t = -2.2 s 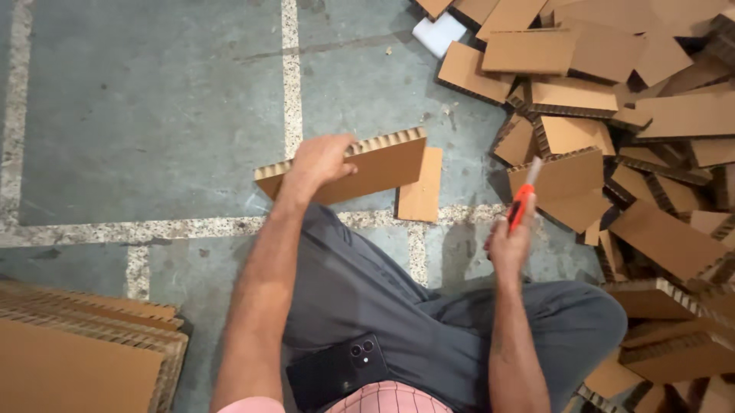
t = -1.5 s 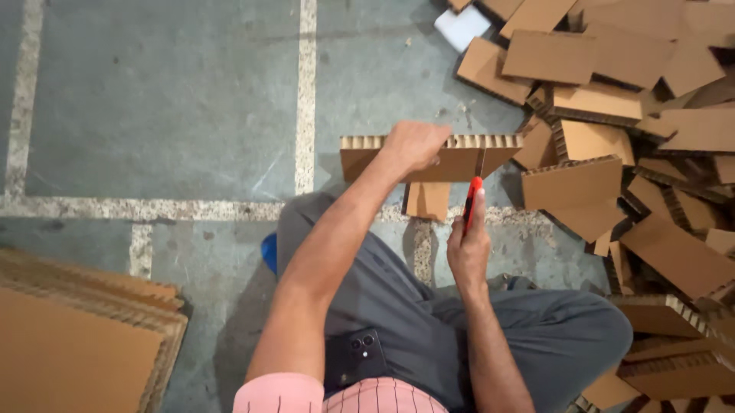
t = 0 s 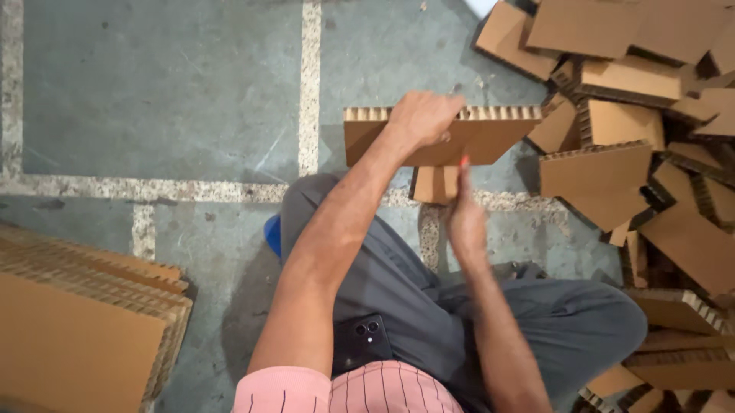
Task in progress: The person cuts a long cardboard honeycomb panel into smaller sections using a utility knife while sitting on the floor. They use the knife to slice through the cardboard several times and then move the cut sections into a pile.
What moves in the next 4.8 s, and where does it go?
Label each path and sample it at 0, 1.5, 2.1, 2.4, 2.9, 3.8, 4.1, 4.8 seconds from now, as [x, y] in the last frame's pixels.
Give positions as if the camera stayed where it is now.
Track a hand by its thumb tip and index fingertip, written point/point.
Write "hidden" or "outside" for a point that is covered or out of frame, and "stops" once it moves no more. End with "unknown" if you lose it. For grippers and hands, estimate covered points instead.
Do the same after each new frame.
orange utility knife: [464, 168] [481, 156] [481, 146] [454, 171] [590, 196] [512, 203] [477, 220] [507, 183]
short honeycomb cardboard panel: [442, 135] [462, 133] [466, 136] [466, 131] [457, 130] [453, 217] [432, 222] [456, 137]
light brown cardboard block: hidden hidden hidden hidden [537, 92] [514, 99] stops
left hand: [445, 134]/[448, 113] [439, 132]/[440, 114] [439, 134]/[442, 114] [442, 134]/[444, 110] [439, 118]/[427, 94] [444, 205]/[446, 196] [425, 211]/[418, 169] [453, 139]/[451, 116]
right hand: [454, 198]/[472, 164] [468, 190]/[488, 156] [469, 181]/[491, 143] [447, 206]/[459, 171] [557, 197]/[578, 192] [486, 217]/[477, 199] [449, 230]/[457, 208] [489, 198]/[515, 176]

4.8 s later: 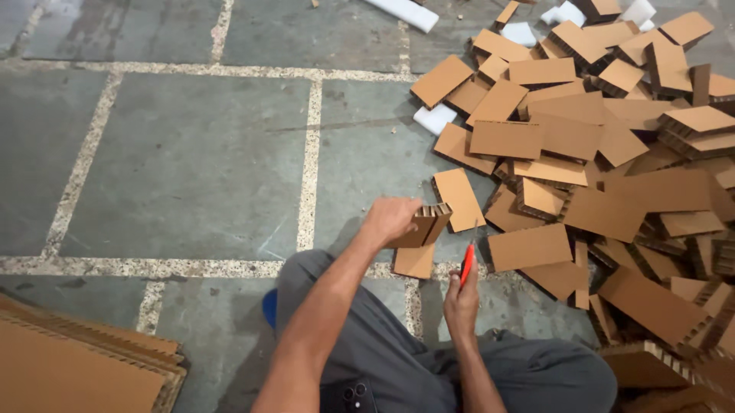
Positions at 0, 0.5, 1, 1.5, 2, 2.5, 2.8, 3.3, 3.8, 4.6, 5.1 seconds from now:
orange utility knife: [467, 263] [433, 232] [430, 244] [483, 254] [529, 247] [512, 250] [532, 261] [562, 287] [576, 284] [626, 316] [564, 297]
short honeycomb cardboard panel: [418, 225] [414, 224] [415, 224] [417, 221] [386, 192] [455, 200] [471, 201] [509, 268] [531, 299] [576, 249] hidden
narrow cardboard strip: hidden hidden hidden [527, 187] [546, 157] stops
left hand: [416, 227]/[412, 209] [412, 220]/[406, 202] [412, 224]/[409, 208] [416, 220]/[413, 204] [361, 190]/[360, 188] [442, 203]/[436, 201] [452, 205]/[446, 197] [496, 282]/[492, 248] [510, 289]/[516, 282] [554, 252]/[571, 220] [637, 205]/[646, 163]
right hand: [455, 276]/[473, 256] [429, 256]/[437, 226] [425, 278]/[431, 248] [475, 272]/[492, 243] [510, 259]/[543, 239] [497, 259]/[532, 241] [511, 272]/[546, 260] [541, 285]/[577, 286] [557, 283]/[598, 283] [598, 302]/[648, 321] [551, 263]/[584, 277]

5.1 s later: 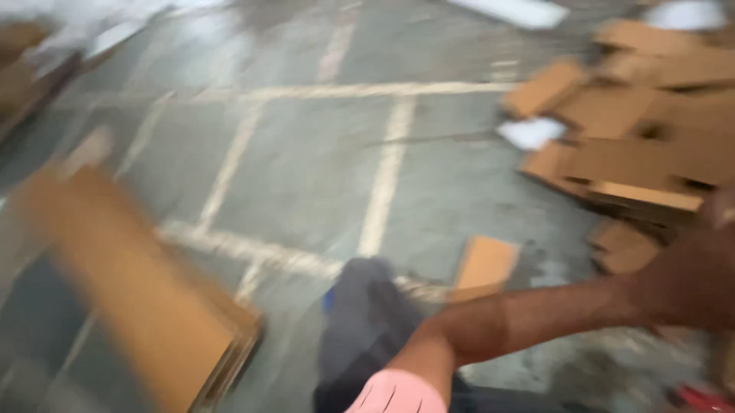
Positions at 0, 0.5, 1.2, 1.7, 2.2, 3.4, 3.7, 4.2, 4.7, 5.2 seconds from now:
orange utility knife: [701, 399] [590, 354] [475, 306] [540, 258] hidden [572, 304] [546, 274] [544, 261] [531, 308] [711, 349]
long honeycomb cardboard panel: [126, 293] [68, 312] outside [302, 236] [301, 238] [335, 209] [343, 209] [338, 207] [323, 221] [302, 232]
left hand: outside [278, 325]/[270, 302] [413, 254]/[381, 233] [478, 321]/[469, 294] [445, 337]/[466, 308] [514, 250]/[508, 230] [518, 251]/[512, 231] [516, 249]/[510, 229] [519, 255]/[511, 235] [488, 245]/[489, 227]

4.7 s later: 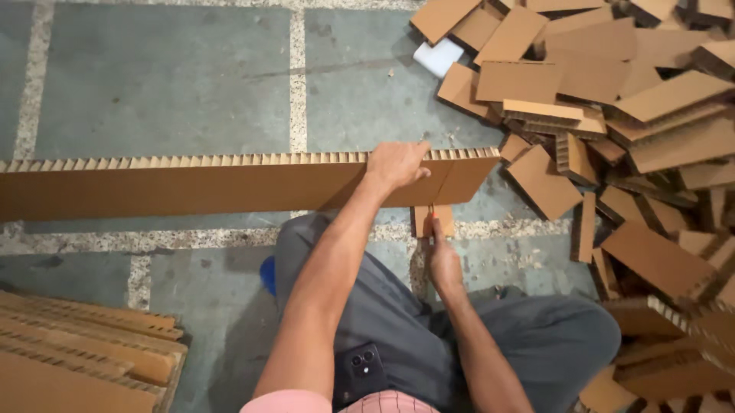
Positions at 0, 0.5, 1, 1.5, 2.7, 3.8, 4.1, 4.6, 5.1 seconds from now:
orange utility knife: [432, 219] [563, 221] [460, 191] [458, 182] [465, 196] [440, 217] [502, 205] [470, 219] [452, 189]
long honeycomb cardboard panel: [241, 185] [213, 185] [241, 185] [247, 184] [239, 186] [202, 192] [214, 193] [232, 190] [234, 188]
left hand: [427, 175]/[417, 156] [397, 170]/[395, 151] [432, 172]/[425, 153] [434, 173]/[427, 154] [434, 177]/[427, 159] [433, 179]/[424, 160] [421, 178]/[421, 158] [416, 182]/[408, 164] [422, 174]/[414, 156]
right hand: [430, 246]/[438, 220] [537, 232]/[577, 212] [451, 220]/[467, 188] [450, 214]/[465, 179] [456, 225]/[474, 194] [448, 238]/[449, 209] [493, 229]/[512, 202] [454, 226]/[479, 205] [446, 220]/[460, 188]

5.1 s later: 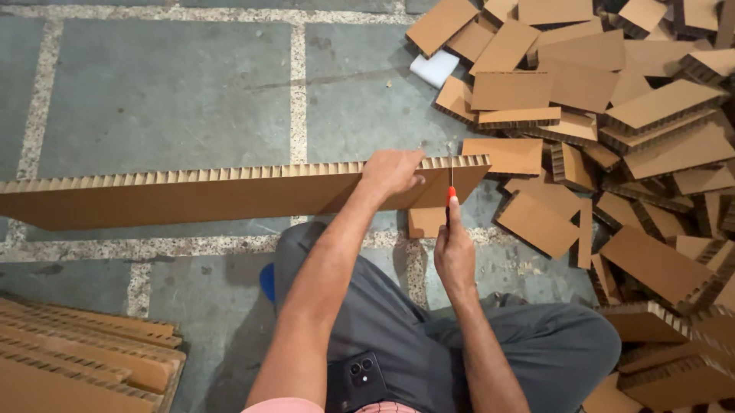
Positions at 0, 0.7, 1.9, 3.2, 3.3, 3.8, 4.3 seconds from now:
orange utility knife: [451, 197] [448, 191] [456, 199] [536, 227] [585, 238] [452, 201] [454, 199]
long honeycomb cardboard panel: [239, 193] [251, 190] [258, 192] [232, 193] [240, 197] [288, 197] [288, 195]
rectangular cardboard block: hidden hidden hidden [556, 169] [646, 168] [584, 228] [584, 228]
left hand: [422, 182]/[415, 164] [424, 182]/[417, 165] [427, 184]/[421, 165] [390, 186]/[390, 170] [380, 186]/[380, 169] [420, 184]/[415, 166] [422, 185]/[415, 166]
right hand: [446, 227]/[459, 196] [441, 222]/[453, 190] [448, 227]/[465, 196] [512, 233]/[537, 219] [552, 239]/[597, 226] [447, 229]/[460, 196] [448, 229]/[461, 195]

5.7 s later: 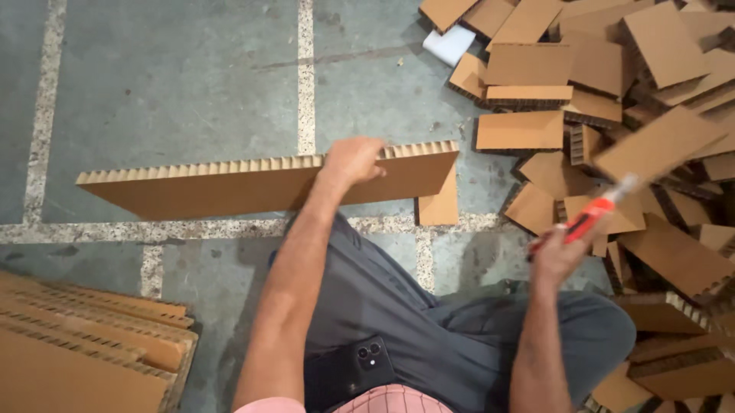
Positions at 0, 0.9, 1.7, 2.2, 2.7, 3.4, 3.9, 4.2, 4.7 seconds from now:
orange utility knife: [583, 220] [455, 176] [531, 219] [456, 180] [454, 176] [480, 214] [467, 192] [457, 183] [457, 179]
long honeycomb cardboard panel: [270, 184] [314, 176] [291, 176] [335, 170] [338, 172] [312, 174] [365, 166] stops
rectangular cardboard block: [657, 147] [635, 171] stops
rectangular cardboard block: hidden hidden [561, 110] [613, 72] stops
left hand: [385, 173]/[385, 153] [423, 169]/[420, 150] [392, 176]/[392, 153] [425, 162]/[427, 145] [427, 164]/[428, 148] [408, 173]/[411, 150] [435, 169]/[433, 149] stops
right hand: [553, 227]/[603, 214] [450, 210]/[463, 173] [507, 230]/[536, 206] [449, 215]/[465, 181] [449, 209]/[464, 174] [476, 225]/[482, 205] [457, 219]/[478, 188] [449, 214]/[465, 180] [451, 211]/[465, 176]

